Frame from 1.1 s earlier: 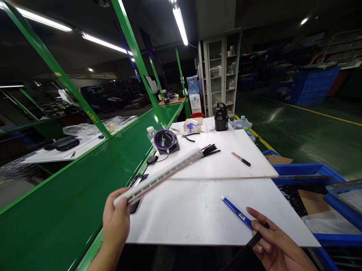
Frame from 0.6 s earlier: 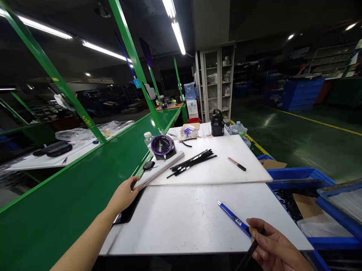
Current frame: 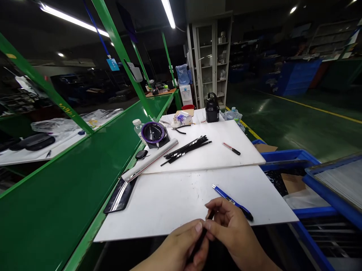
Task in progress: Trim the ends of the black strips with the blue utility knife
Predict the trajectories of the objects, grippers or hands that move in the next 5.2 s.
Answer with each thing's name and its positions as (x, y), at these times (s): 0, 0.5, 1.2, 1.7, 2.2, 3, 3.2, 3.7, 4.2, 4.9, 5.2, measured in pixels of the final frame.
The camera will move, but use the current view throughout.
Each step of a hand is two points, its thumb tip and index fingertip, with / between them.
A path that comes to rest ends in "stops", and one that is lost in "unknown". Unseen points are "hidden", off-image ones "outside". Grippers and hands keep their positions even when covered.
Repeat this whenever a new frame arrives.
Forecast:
black plastic strip: (201, 238) (161, 262) outside (147, 269) (149, 265) stops
blue utility knife: (232, 202) (227, 203) (197, 260) (186, 246) (183, 251) stops
left hand: (202, 220)/(211, 239) (170, 227)/(176, 237) (154, 246)/(158, 256) (159, 237)/(158, 251) (160, 236)/(159, 250) (161, 236)/(158, 251) stops
right hand: (203, 219)/(205, 208) (233, 207)/(229, 195) (194, 265)/(190, 261) (190, 255)/(183, 251) (189, 259)/(181, 247) (199, 266)/(184, 247) (199, 266)/(184, 246) (192, 264)/(181, 247) (196, 267)/(183, 248) (189, 264)/(181, 251) (198, 269)/(183, 247)

